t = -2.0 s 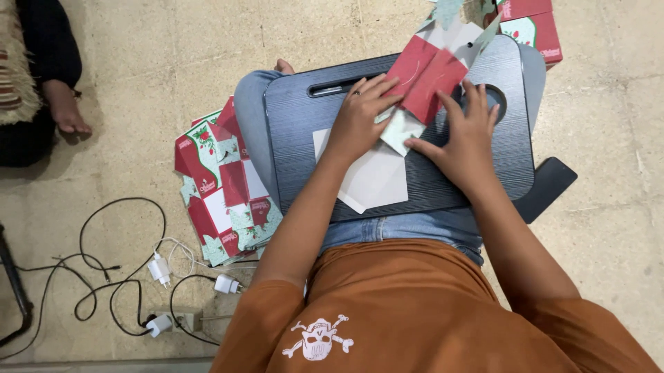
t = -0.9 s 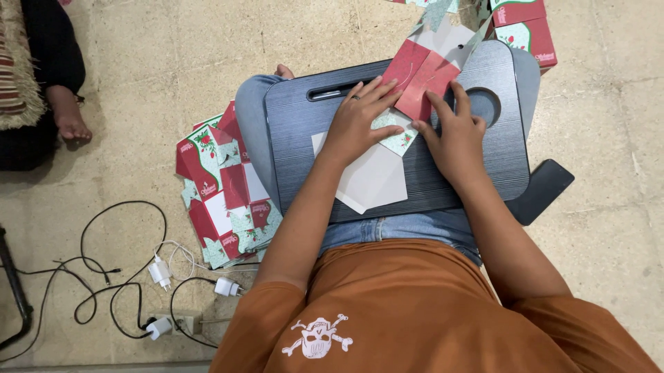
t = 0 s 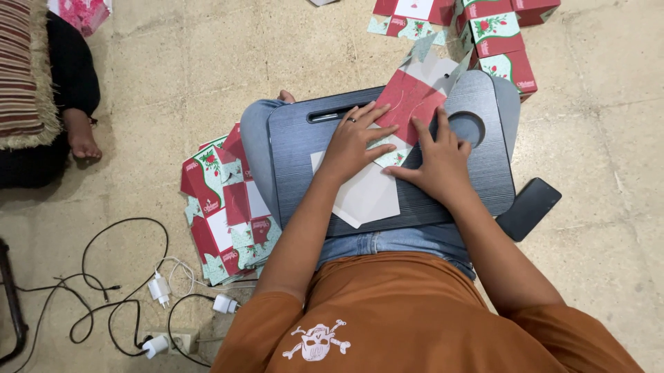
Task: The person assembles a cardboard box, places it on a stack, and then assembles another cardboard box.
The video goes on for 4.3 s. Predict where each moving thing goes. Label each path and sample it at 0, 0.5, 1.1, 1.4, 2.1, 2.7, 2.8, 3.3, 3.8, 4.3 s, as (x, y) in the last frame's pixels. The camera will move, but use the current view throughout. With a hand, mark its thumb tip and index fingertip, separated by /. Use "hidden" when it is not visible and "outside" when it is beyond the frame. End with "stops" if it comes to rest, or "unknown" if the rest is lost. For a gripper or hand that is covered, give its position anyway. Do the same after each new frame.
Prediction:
red and mint floral cardboard box blank: (398, 135) (399, 134) (358, 127) (342, 140) (338, 169) (333, 167) (336, 168) (339, 164) stops
left hand: (395, 148)/(398, 129) (393, 130)/(399, 119) (357, 125)/(355, 102) (342, 135)/(328, 115) (364, 162)/(359, 138) (373, 150)/(367, 132) (380, 156)/(376, 137) (381, 151)/(382, 138) (380, 154)/(380, 140) (393, 155)/(382, 146)
right hand: (386, 171)/(414, 119) (422, 153)/(420, 131) (393, 182)/(405, 148) (405, 161)/(396, 150) (400, 144)/(379, 139) (398, 141)/(390, 134) (405, 143)/(397, 136) (393, 145)/(385, 130) (438, 200)/(424, 171) (414, 184)/(416, 180)

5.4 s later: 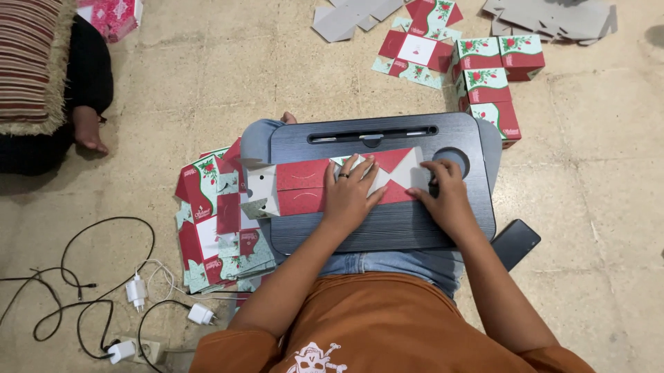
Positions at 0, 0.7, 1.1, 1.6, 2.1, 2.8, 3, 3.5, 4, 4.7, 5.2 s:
red and mint floral cardboard box blank: (337, 183) (339, 182) (332, 180) (339, 187) (343, 189) (371, 153) (365, 152) (371, 159) (369, 159) (370, 177) (371, 171)
left hand: (384, 188)/(377, 166) (385, 188)/(379, 164) (387, 179)/(390, 149) (254, 177)/(237, 164) (268, 180)/(265, 175) (343, 200)/(345, 184) (322, 197)/(318, 173) (310, 184)/(293, 157) (287, 159)/(278, 164) (295, 170)/(295, 147) (293, 172)/(290, 150)
right hand: (410, 191)/(423, 166) (408, 189)/(427, 152) (392, 161)/(389, 139) (403, 140)/(402, 140) (417, 147)/(412, 137) (379, 168)/(378, 131) (384, 163)/(385, 128) (386, 149)/(387, 127) (379, 173)/(370, 164) (359, 190)/(353, 160) (351, 181)/(348, 154)

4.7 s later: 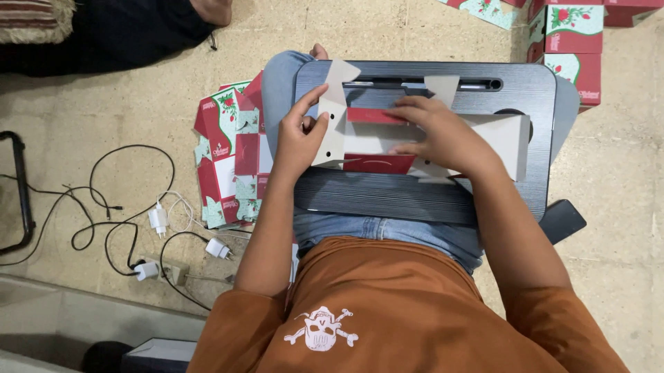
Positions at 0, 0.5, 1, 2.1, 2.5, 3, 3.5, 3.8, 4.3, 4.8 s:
left hand: (320, 117)/(323, 89) (317, 119)/(317, 92) (349, 127)/(342, 91) (346, 135)/(344, 112) (344, 135)/(341, 108) (349, 147)/(335, 121) (359, 137)/(336, 110) (357, 134)/(334, 113) (359, 130)/(332, 106) (363, 148)/(335, 110)
right hand: (392, 150)/(390, 113) (384, 138)/(385, 104) (374, 177)/(382, 94) (366, 154)/(364, 123) (366, 153)/(364, 121) (366, 152)/(363, 121) (373, 139)/(368, 113) (379, 137)/(371, 115) (396, 123)/(409, 114) (387, 123)/(403, 100)

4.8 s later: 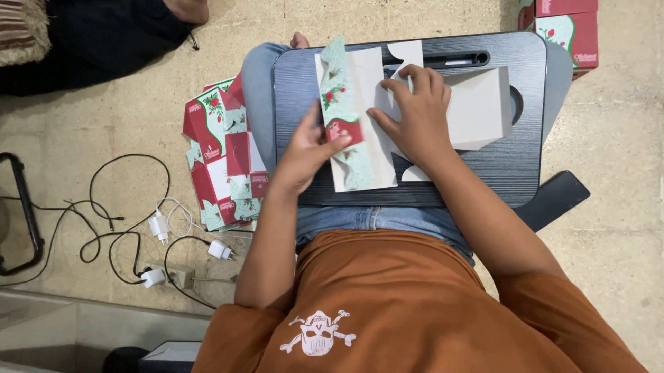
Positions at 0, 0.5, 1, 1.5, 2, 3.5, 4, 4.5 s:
red and mint floral cardboard box blank: (392, 114) (369, 121) (337, 110) (362, 108) (369, 111) (360, 118) (362, 113) (365, 112)
left hand: (347, 140)/(317, 102) (325, 129)/(309, 104) (288, 122)/(282, 98) (327, 125)/(326, 82) (379, 121)/(380, 93) (352, 176)/(332, 144) (359, 129)/(335, 100) (357, 107)/(327, 77)
right hand: (371, 111)/(384, 85) (399, 115)/(382, 105) (363, 144)/(363, 100) (351, 159)/(352, 103) (380, 134)/(372, 125) (388, 102)/(367, 99) (391, 95)/(368, 91) (453, 63)/(448, 38)

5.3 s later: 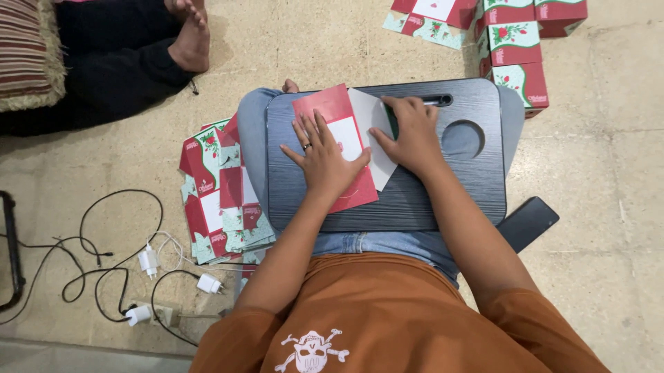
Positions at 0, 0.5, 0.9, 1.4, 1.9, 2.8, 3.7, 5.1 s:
red and mint floral cardboard box blank: (344, 145) (328, 148) (315, 130) (355, 115) (359, 117) (360, 126) (355, 115) (355, 108)
left hand: (369, 154)/(315, 112) (292, 160)/(265, 120) (292, 167)/(242, 152) (363, 190)/(369, 198) (359, 172)/(369, 157) (388, 199)/(379, 162) (360, 180)/(344, 177) (360, 151)/(365, 127)
right hand: (374, 131)/(382, 100) (390, 120)/(388, 89) (375, 139)/(388, 79) (392, 112)/(429, 58) (400, 109)/(414, 70) (402, 100)/(424, 65) (398, 107)/(412, 73) (401, 94)/(412, 106)

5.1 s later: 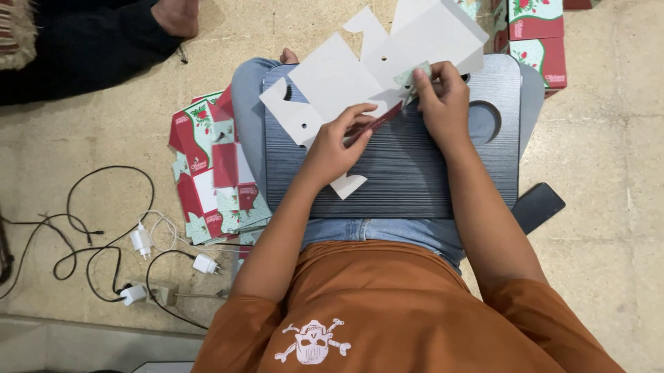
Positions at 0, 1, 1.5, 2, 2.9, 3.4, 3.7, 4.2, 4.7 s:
red and mint floral cardboard box blank: (365, 85) (364, 75) (365, 80) (362, 79) (363, 82) (369, 67) (371, 65) (365, 66) (339, 81)
left hand: (370, 133)/(377, 107) (369, 119)/(372, 109) (371, 122)/(371, 105) (381, 134)/(377, 111) (339, 180)/(340, 145) (348, 134)/(349, 113) (356, 129)/(361, 107) (376, 145)/(371, 102) (358, 153)/(359, 133)
right hand: (417, 70)/(427, 84) (398, 92)/(391, 91) (420, 79)/(412, 87) (378, 109)/(374, 100) (377, 106)/(376, 104) (379, 104)/(378, 101) (376, 106)/(376, 103) (366, 128)/(378, 103) (394, 115)/(381, 109)

